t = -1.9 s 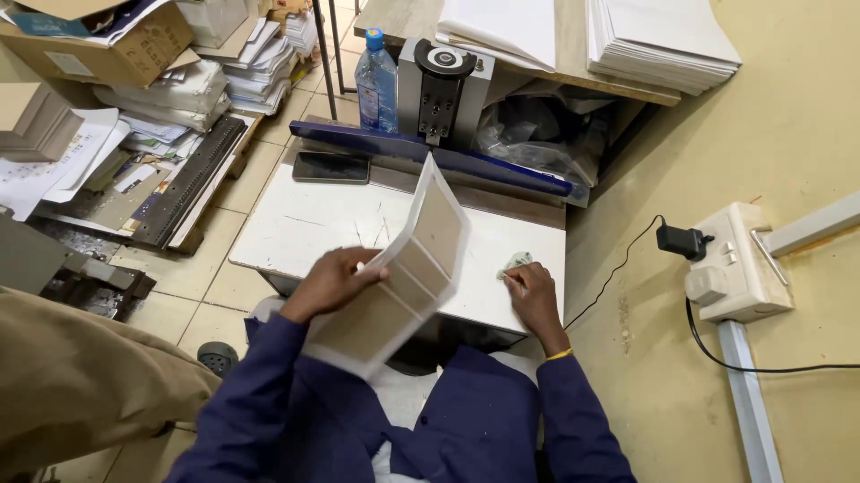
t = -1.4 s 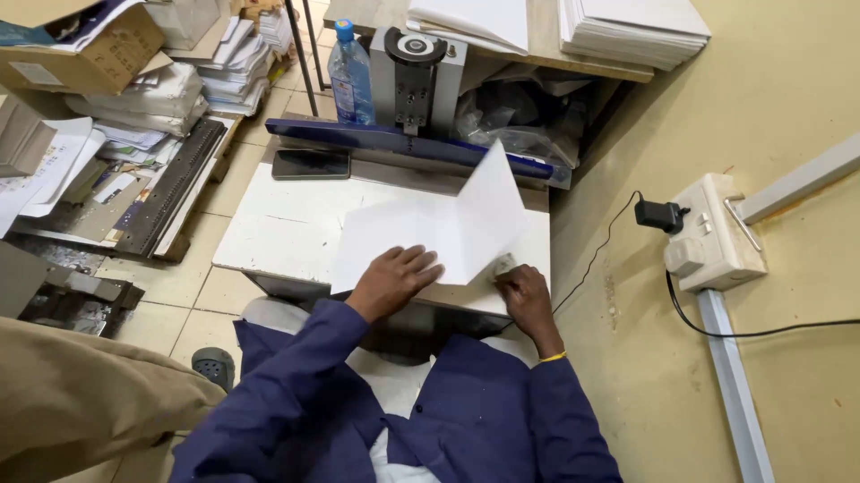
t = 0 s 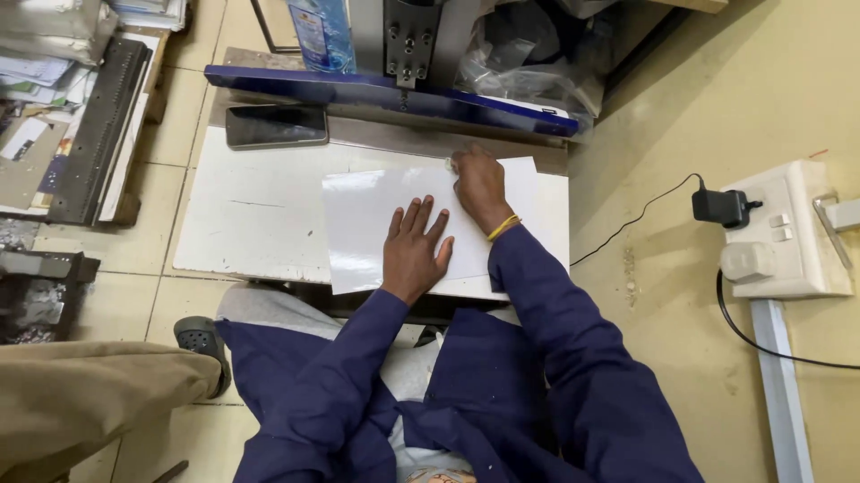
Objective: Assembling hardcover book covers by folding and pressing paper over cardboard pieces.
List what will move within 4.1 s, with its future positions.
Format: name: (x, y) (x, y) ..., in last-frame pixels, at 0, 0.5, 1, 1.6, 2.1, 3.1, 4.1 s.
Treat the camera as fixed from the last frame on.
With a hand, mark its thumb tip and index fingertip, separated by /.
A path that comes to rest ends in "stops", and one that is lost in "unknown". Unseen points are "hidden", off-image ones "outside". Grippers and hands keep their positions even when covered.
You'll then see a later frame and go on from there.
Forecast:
small crumpled green cloth: (453, 164) (472, 257) (457, 172) (453, 283) (443, 178) (423, 252) hidden
left hand: (452, 236)/(448, 212) (451, 234)/(447, 212) (451, 236)/(447, 213) (430, 231)/(434, 203) (428, 228)/(426, 205) (399, 226)/(395, 200) (400, 229)/(397, 201)
right hand: (461, 168)/(455, 168) (479, 263)/(474, 264) (457, 172)/(458, 180) (462, 286)/(458, 286) (452, 189)/(447, 185) (435, 258)/(429, 260) (432, 228)/(427, 229)

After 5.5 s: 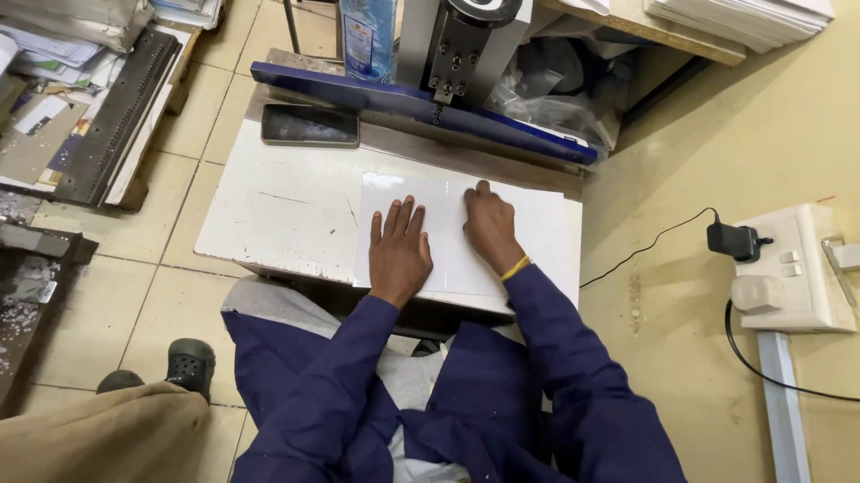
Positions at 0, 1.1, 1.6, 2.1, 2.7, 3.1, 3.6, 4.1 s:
small crumpled green cloth: hidden (558, 202) (492, 252) (487, 255) (520, 193) (356, 200) (543, 204) (489, 261)
left hand: (424, 235)/(421, 207) (426, 235)/(416, 206) (422, 236)/(412, 207) (421, 234)/(411, 206) (440, 249)/(441, 224) (422, 255)/(416, 264) (433, 248)/(435, 226) (435, 246)/(436, 225)
right hand: (476, 220)/(471, 204) (559, 205)/(556, 207) (483, 266)/(488, 252) (492, 264)/(490, 260) (520, 210)/(524, 198) (365, 210)/(361, 203) (544, 220)/(545, 211) (494, 277)/(491, 267)

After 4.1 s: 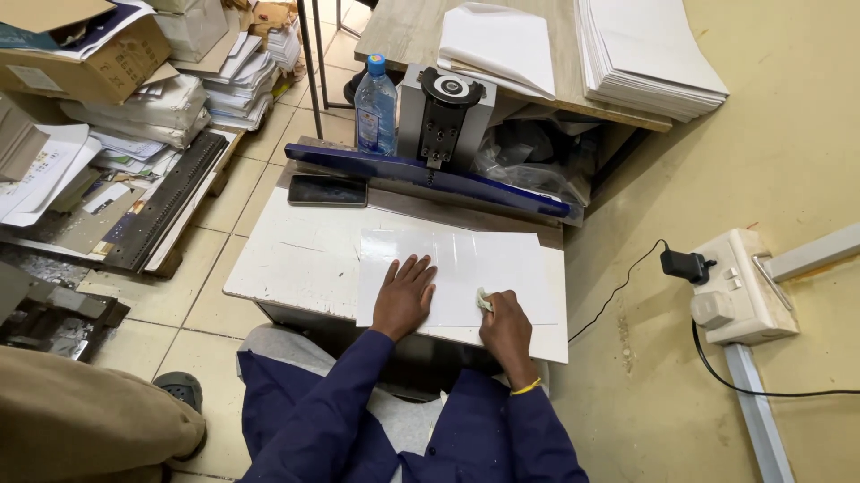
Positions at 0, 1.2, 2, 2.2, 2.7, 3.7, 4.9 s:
white paper-covered cardboard book cover: (454, 279) (454, 282) (440, 290) (440, 305) (441, 323) (486, 307) (661, 31)
small crumpled green cloth: (484, 301) (381, 275) (338, 249) (339, 249) (346, 252) (345, 257) (351, 252)
left hand: (434, 285)/(435, 268) (365, 292)/(384, 267) (358, 270)/(349, 251) (354, 272)/(350, 250) (362, 276)/(358, 257) (344, 261)/(345, 257) (350, 263)/(352, 252)
right hand: (489, 315)/(486, 306) (468, 304)/(466, 290) (493, 352)/(515, 324) (498, 373)/(514, 348) (540, 365)/(542, 363) (557, 277)/(545, 294) (707, 66)/(703, 74)

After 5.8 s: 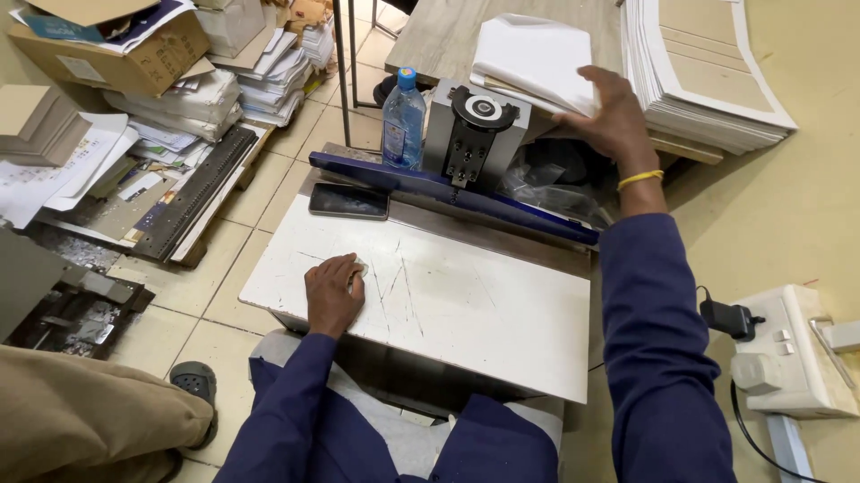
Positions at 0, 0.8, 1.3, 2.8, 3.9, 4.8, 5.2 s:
white paper-covered cardboard book cover: (533, 62) (533, 48) (619, 16) (450, 356) (472, 371) (451, 374) (452, 367)
left hand: (357, 278)/(360, 268) (357, 274)/(360, 271) (359, 277)/(362, 268) (403, 382)/(421, 384) (356, 386)/(368, 371) (332, 385)/(340, 373) (336, 387)/(336, 357)
right hand: (556, 121)/(579, 72) (568, 81)/(567, 76) (724, 10)/(722, 15) (421, 415)/(428, 399) (590, 462)/(591, 424) (574, 354)/(564, 355) (566, 336)/(560, 334)

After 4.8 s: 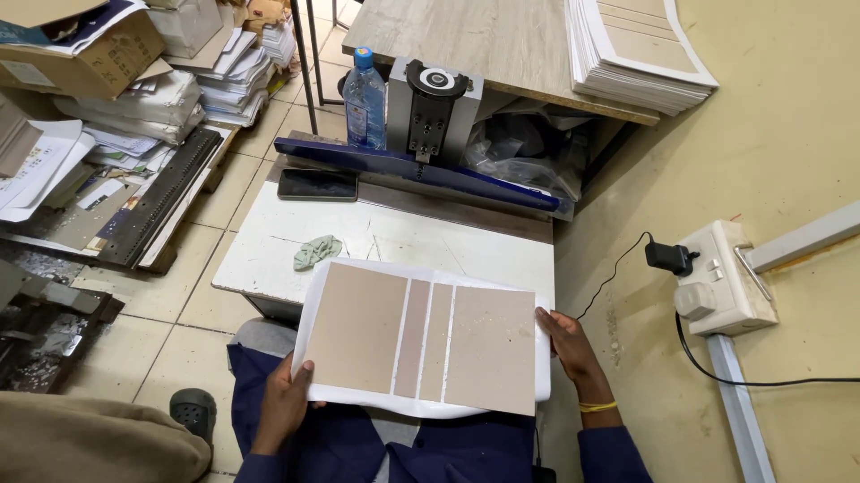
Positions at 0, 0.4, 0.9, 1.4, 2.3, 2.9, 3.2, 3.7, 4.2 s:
white paper-covered cardboard book cover: (425, 339) (425, 333) (425, 331) (422, 330) (425, 329) (427, 294) stops
left hand: (310, 360)/(318, 351) (315, 363)/(313, 336) (326, 298)/(329, 297) (335, 266)/(331, 277) (348, 268)/(344, 262) (366, 244)/(354, 234) (365, 237)/(369, 224) (424, 247)/(424, 240) (427, 245)/(424, 245)
right hand: (538, 312)/(530, 315) (530, 297)/(525, 296) (525, 289)/(522, 288) (521, 291)/(518, 286) (512, 287)/(515, 281) (467, 256)/(474, 245) (420, 268)/(438, 240) (425, 266)/(433, 242) (426, 261)/(436, 250)

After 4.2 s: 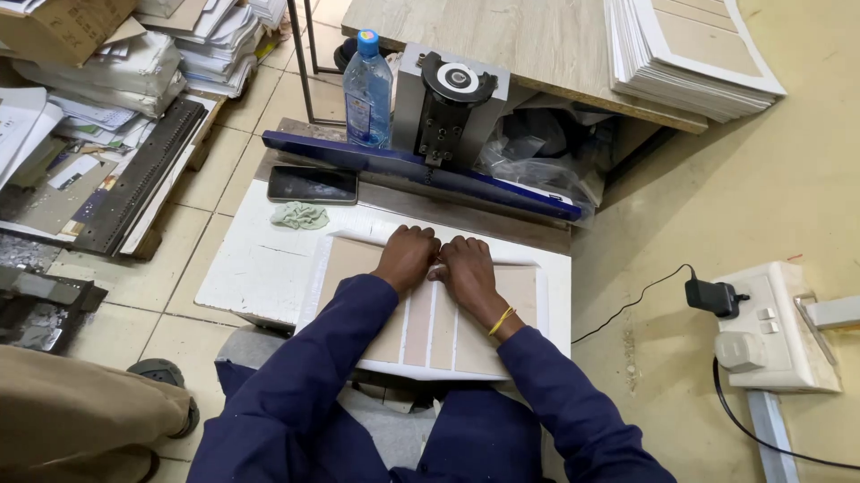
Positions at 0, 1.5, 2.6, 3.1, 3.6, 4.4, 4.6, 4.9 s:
left hand: (435, 254)/(431, 254) (438, 283)/(447, 258) (418, 279)/(434, 264) (419, 277)/(421, 257) (402, 274)/(407, 253) (398, 278)/(398, 262) stops
right hand: (434, 274)/(445, 261) (443, 291)/(454, 268) (461, 295)/(467, 262) (461, 292)/(473, 273) (477, 297)/(490, 263) (492, 299)/(490, 279) (490, 302)/(505, 269) (494, 295)/(505, 275)

